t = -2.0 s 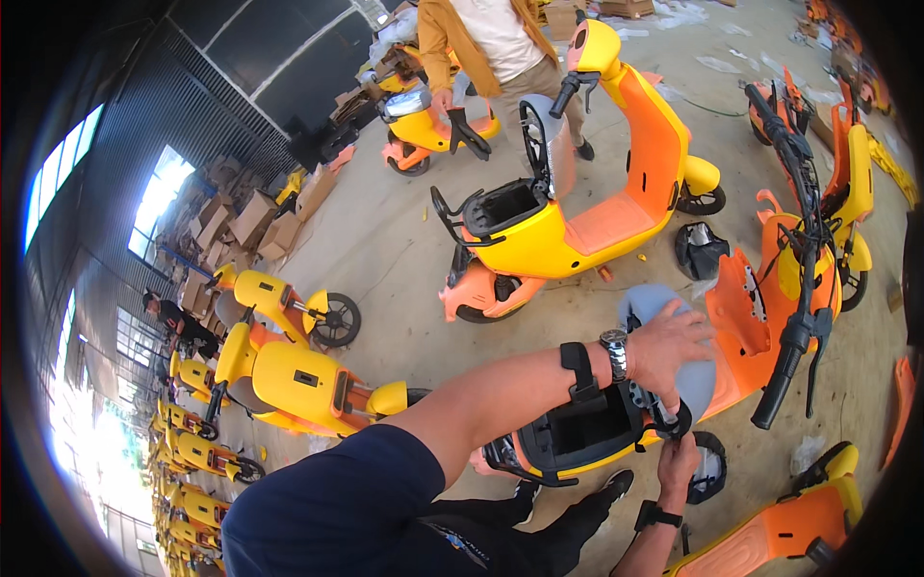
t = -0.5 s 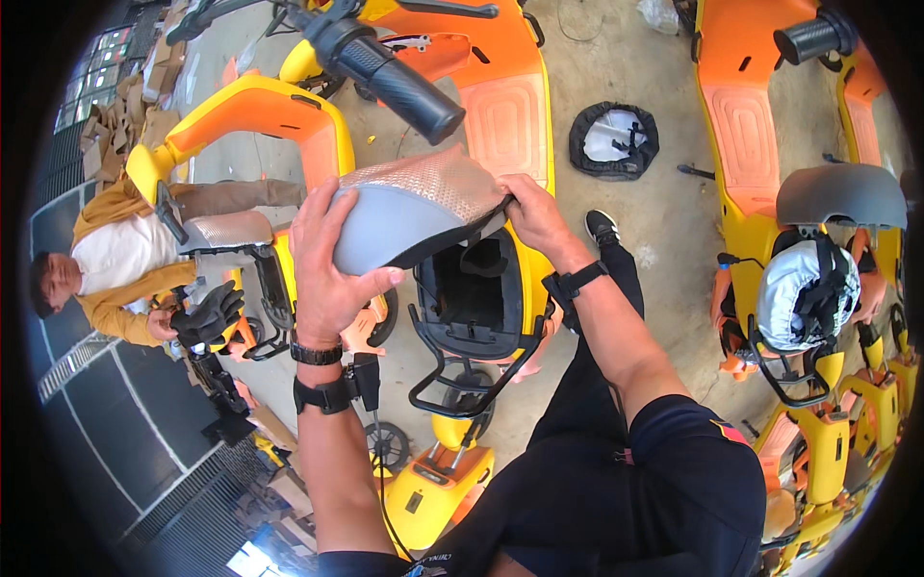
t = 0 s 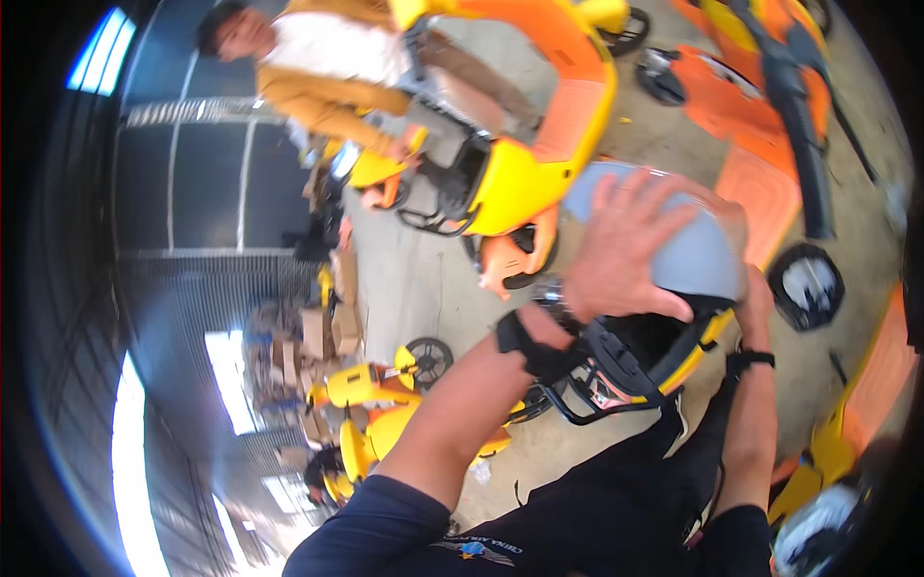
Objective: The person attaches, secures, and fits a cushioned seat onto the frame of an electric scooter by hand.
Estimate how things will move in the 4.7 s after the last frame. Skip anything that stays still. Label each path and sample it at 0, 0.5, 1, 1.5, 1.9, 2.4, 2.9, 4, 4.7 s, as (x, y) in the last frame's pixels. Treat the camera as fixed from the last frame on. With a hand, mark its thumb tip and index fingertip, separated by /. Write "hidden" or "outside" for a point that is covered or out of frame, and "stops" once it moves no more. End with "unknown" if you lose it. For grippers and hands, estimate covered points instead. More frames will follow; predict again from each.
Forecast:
grey scooter seat with silver cover: (671, 238) (678, 249) (700, 215) (716, 219) (746, 204) (732, 199) (703, 214) (662, 211) (763, 223)
left hand: (694, 318)/(692, 212) (686, 317)/(683, 219) (712, 341)/(690, 304) (758, 291)/(734, 261) (755, 301)/(730, 260) (755, 289)/(733, 262) (744, 303)/(733, 266) (576, 282)/(614, 293) (669, 264)/(664, 247)
right hand: (740, 273)/(740, 271) (732, 303)/(739, 288) (737, 296)/(738, 281) (755, 291)/(752, 277) (763, 287)/(760, 276) (742, 287)/(741, 276) (717, 306)/(716, 298) (715, 303)/(724, 303) (751, 309)/(753, 321)

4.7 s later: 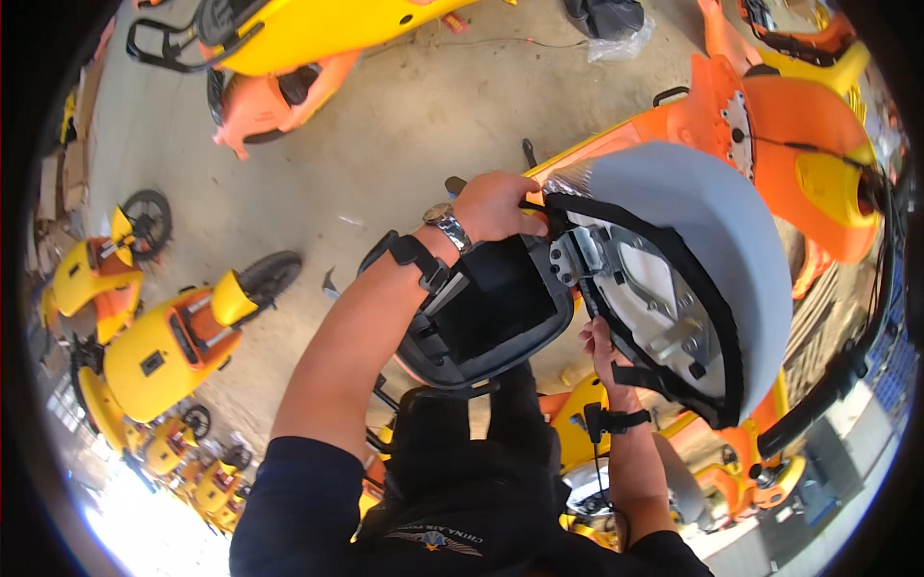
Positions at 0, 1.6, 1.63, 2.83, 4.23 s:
grey scooter seat with silver cover: (676, 274) (696, 286) (698, 288) (701, 301) (679, 282)
left hand: (543, 228)/(540, 197) (552, 229)/(523, 214) (557, 229)/(529, 215) (561, 222)/(549, 214) (556, 205)/(539, 197)

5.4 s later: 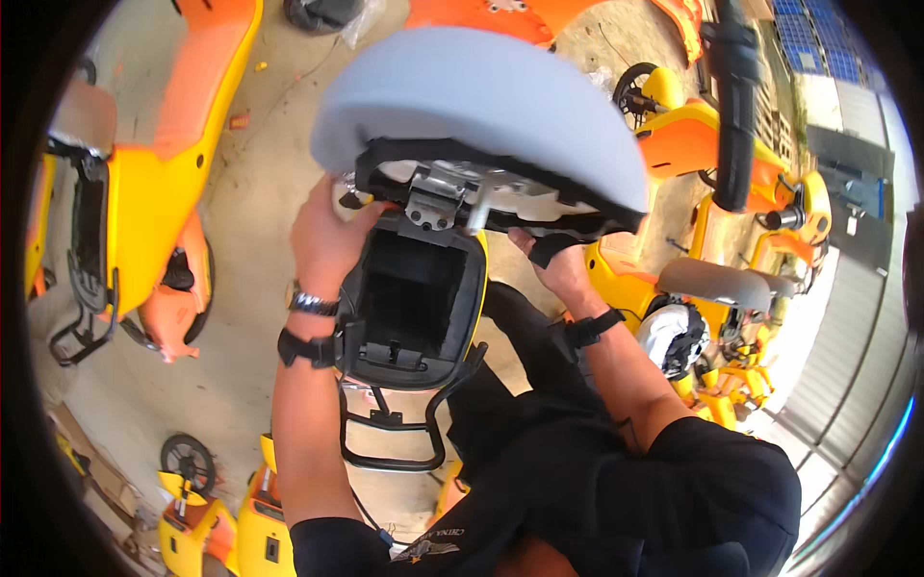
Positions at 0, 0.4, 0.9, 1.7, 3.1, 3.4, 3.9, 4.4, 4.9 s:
grey scooter seat with silver cover: (479, 130) (469, 128) (509, 150) (522, 149) (420, 112) (430, 114) (426, 112) (427, 105) (426, 98)
left hand: (366, 204)/(338, 181) (538, 242)/(592, 156) (563, 215)/(594, 123) (535, 241)/(583, 184) (547, 227)/(557, 216) (563, 217)/(569, 206) (549, 211)/(555, 205) (550, 214)/(558, 204) (558, 204)/(559, 195)
right hand: (514, 234)/(517, 232) (505, 234)/(511, 229) (504, 231)/(519, 218) (514, 192)/(516, 185) (498, 196)/(499, 184) (498, 202)/(495, 200) (491, 207)/(494, 202) (486, 202)/(489, 198) (486, 199)/(484, 193)

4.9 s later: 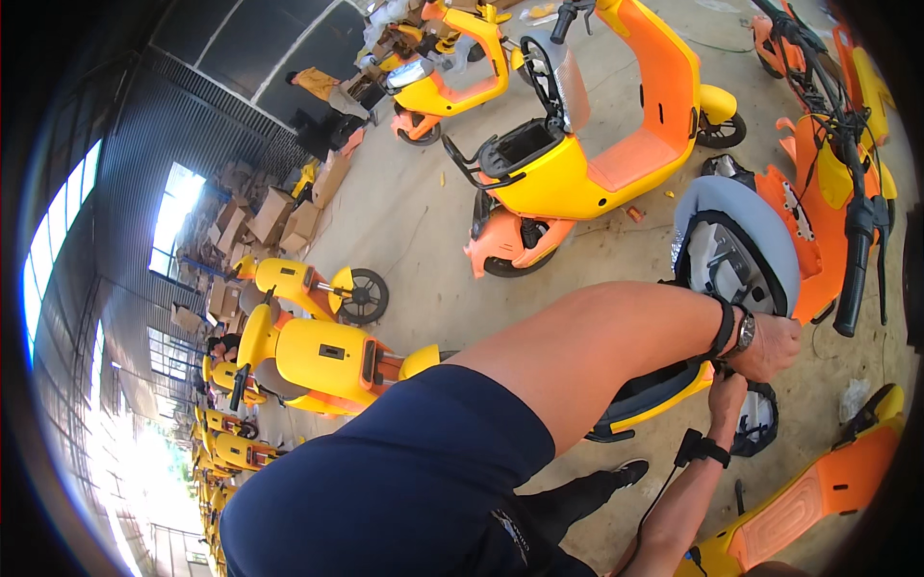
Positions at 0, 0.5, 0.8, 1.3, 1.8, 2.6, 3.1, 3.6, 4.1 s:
grey scooter seat with silver cover: (736, 257) (741, 265) (720, 236) (737, 254) (715, 282) (645, 330) (637, 351) stops
left hand: (760, 361)/(764, 359) (758, 366)/(761, 367) (744, 347)/(750, 341) (739, 353)/(743, 351) (706, 359)/(715, 358) (564, 401)/(611, 396) (600, 402)/(619, 382) (685, 304)/(685, 299) (685, 307)/(683, 301)
right hand: (725, 366)/(726, 365) (724, 369)/(729, 370) (711, 356)/(715, 355) (697, 357)/(695, 361) (683, 342)/(678, 343) (689, 385)/(682, 375) (705, 373)/(705, 373) (716, 355)/(717, 352) (706, 338)/(716, 334)

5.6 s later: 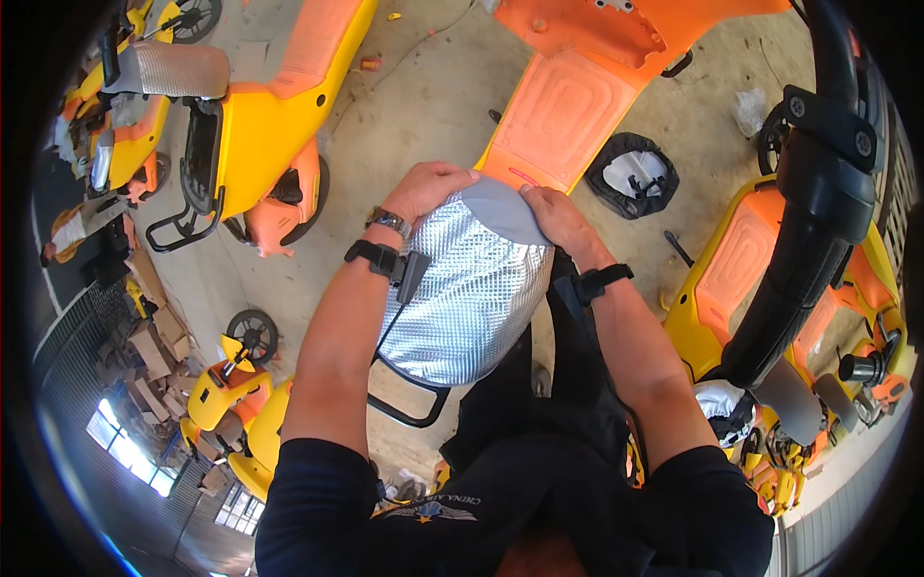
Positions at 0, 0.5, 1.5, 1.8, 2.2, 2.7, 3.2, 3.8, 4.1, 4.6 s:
left hand: (478, 174)/(474, 183) (473, 175)/(462, 181) (449, 200)/(448, 192) (457, 193)/(453, 186) (443, 249)/(415, 220) (482, 242)/(457, 194) (455, 195)/(454, 181) (465, 180)/(464, 178) (466, 172)/(461, 173) (458, 161)/(445, 158)
right hand: (527, 185)/(525, 201) (503, 178)/(507, 192) (467, 183)/(475, 170) (487, 159)/(492, 158) (525, 211)/(535, 186) (528, 194)/(531, 180) (515, 173)/(506, 182) (476, 177)/(475, 181) (521, 190)/(520, 194) (553, 215)/(550, 209)

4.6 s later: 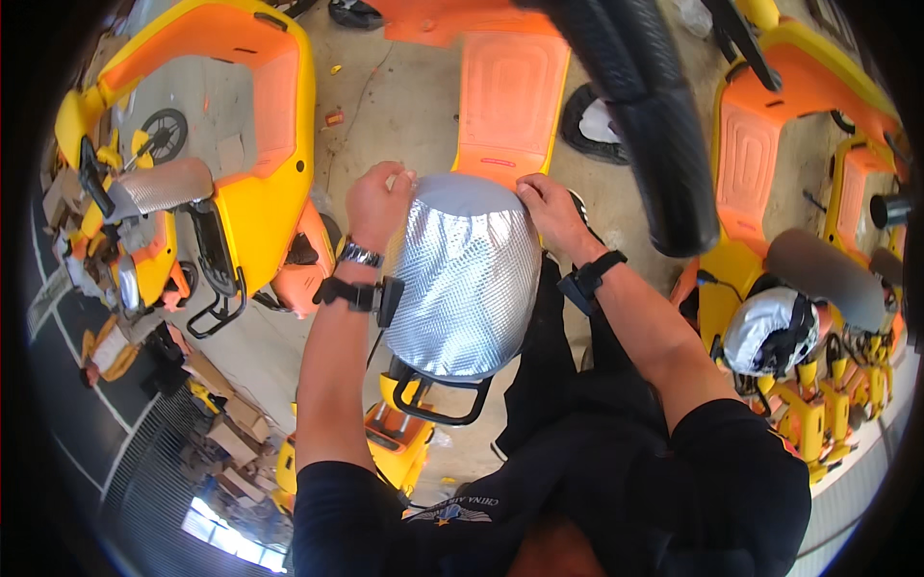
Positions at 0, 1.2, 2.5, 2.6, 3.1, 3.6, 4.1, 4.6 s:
grey scooter seat with silver cover: (462, 277) (459, 276) (425, 272) (419, 261) (422, 187) (423, 143) (501, 122) (547, 90)
left hand: (414, 174)/(405, 176) (492, 260)/(483, 212) (432, 412)/(375, 369) (421, 365)/(361, 318) (368, 213)/(344, 143) (363, 223)/(295, 219) (516, 199)/(520, 214) (547, 182)/(563, 217)
right hand: (525, 187)/(522, 183) (528, 229)/(525, 231) (529, 218)/(517, 232) (537, 214)/(527, 230) (514, 212)/(522, 178) (526, 197)/(531, 193) (536, 200)/(545, 218) (556, 197)/(569, 219)

